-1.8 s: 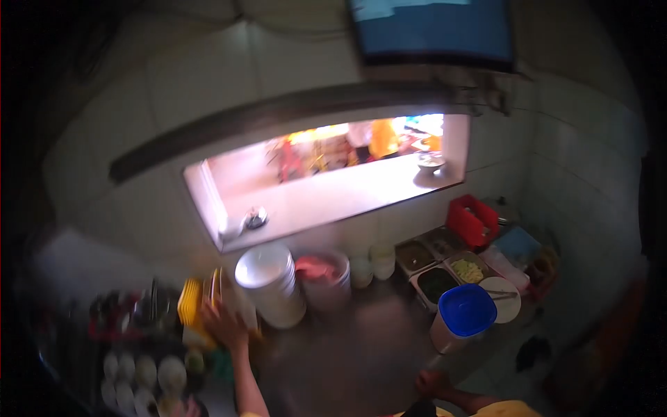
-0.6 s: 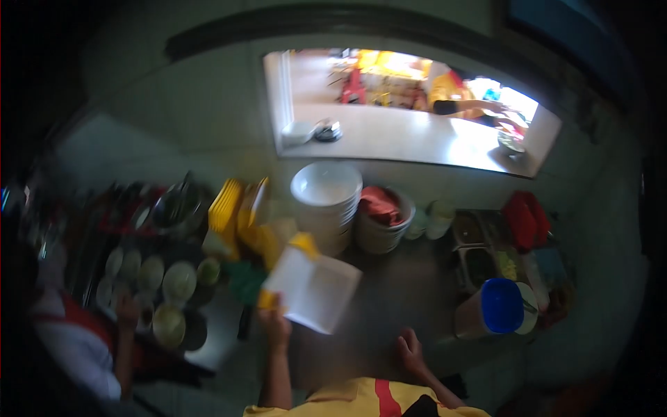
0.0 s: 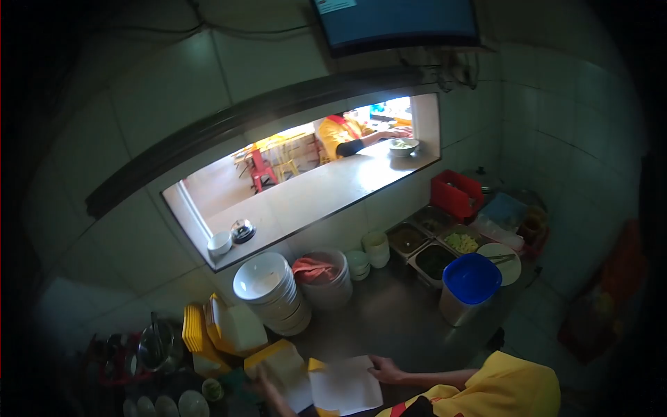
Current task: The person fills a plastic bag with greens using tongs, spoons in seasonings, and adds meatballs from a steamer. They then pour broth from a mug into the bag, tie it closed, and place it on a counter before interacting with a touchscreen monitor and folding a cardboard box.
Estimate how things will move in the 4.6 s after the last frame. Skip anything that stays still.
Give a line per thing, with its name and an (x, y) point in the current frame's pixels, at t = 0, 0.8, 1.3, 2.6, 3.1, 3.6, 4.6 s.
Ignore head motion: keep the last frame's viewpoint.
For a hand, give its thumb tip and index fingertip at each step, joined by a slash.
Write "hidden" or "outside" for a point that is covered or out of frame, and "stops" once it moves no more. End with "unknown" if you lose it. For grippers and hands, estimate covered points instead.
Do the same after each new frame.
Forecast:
yellow cardboard takeaway box: (345, 385) (372, 366) (363, 373) (360, 351) (372, 379) (223, 342) (231, 324)
yellow cardboard takeaway box: (280, 373) (306, 370) hidden hidden hidden hidden hidden
yellow cardboard takeaway box: hidden (196, 351) (196, 351) (196, 351) (196, 351) (170, 328) (169, 368)
left hand: (255, 366)/(248, 368) (296, 389)/(292, 391) (316, 364)/(320, 361) (353, 381)/(336, 370) (178, 344)/(174, 345) (164, 344)/(161, 338) (222, 387)/(213, 377)
right hand: (368, 367)/(367, 360) (345, 348)/(342, 348) (351, 357)/(351, 347) (366, 337)/(367, 333) (375, 364)/(370, 349) (240, 323)/(223, 305) (243, 348)/(238, 336)

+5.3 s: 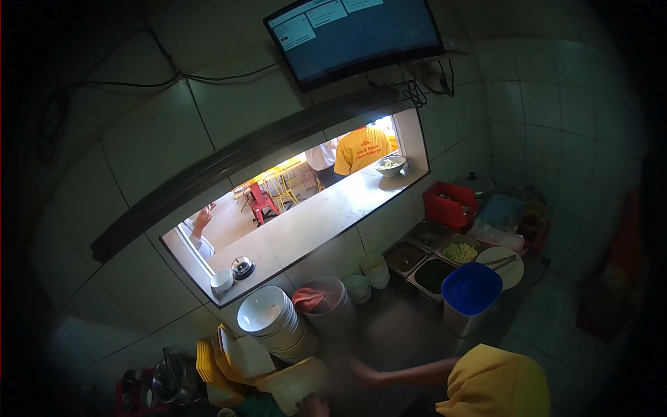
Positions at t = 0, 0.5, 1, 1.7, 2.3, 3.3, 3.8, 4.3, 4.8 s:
red cloth: (311, 300) (311, 300) (311, 300) (313, 295) (368, 288) (384, 386) (316, 292) stops
white bowl: hidden hidden hidden hidden (320, 292) (389, 381) (379, 380) (392, 380) (366, 366)
left hand: (327, 397)/(325, 391) (313, 404)/(316, 398) (345, 404)/(339, 398) (316, 321)/(313, 320) (303, 296)/(301, 301) (372, 397)/(360, 388) (359, 384)/(350, 378) (371, 378)/(365, 373) (353, 377)/(344, 374)
right hand: (338, 376)/(341, 354) (396, 409)/(382, 401) (346, 318)/(342, 306) (327, 299)/(322, 292) (374, 291)/(369, 282) (380, 389)/(378, 388) (332, 294)/(331, 278) (386, 371)/(384, 346) (415, 359)/(417, 359)

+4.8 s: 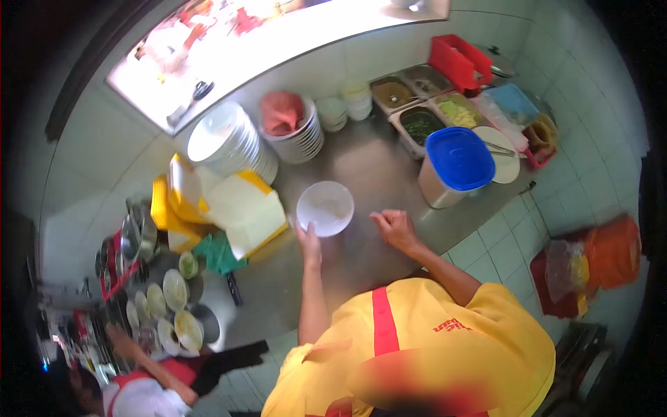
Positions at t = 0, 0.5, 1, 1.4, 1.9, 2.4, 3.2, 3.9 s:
metal spoon: hidden hidden hidden (467, 71) (443, 163) (411, 266) (419, 272) (362, 233)
left hand: (309, 219)/(300, 213) (356, 228)/(354, 226) (372, 264)/(370, 264) (388, 263)/(387, 266) (406, 145)/(377, 138) (348, 258)/(349, 254) (370, 257)/(375, 256) (332, 227)/(351, 226)
right hand: (378, 215)/(380, 216) (484, 169)/(487, 172) (460, 68)/(462, 66) (469, 54)/(471, 53) (470, 151)/(458, 149) (468, 96)/(464, 90) (457, 92)/(459, 87) (509, 106)/(502, 104)

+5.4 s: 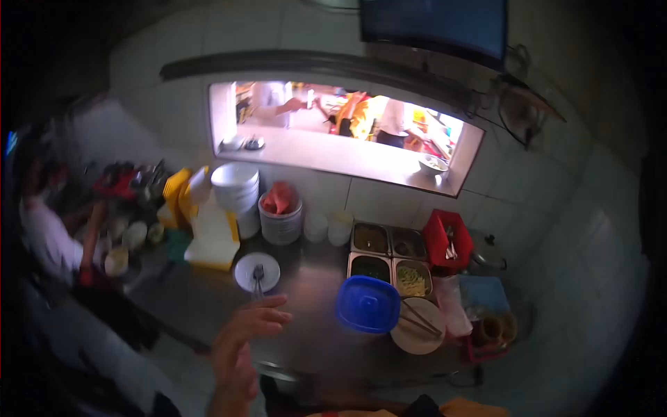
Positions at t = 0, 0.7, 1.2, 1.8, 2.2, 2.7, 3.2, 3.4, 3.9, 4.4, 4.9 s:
right hand: (313, 391)/(312, 391) outside/(356, 412) outside outside outside outside outside outside outside/(294, 415) outside outside

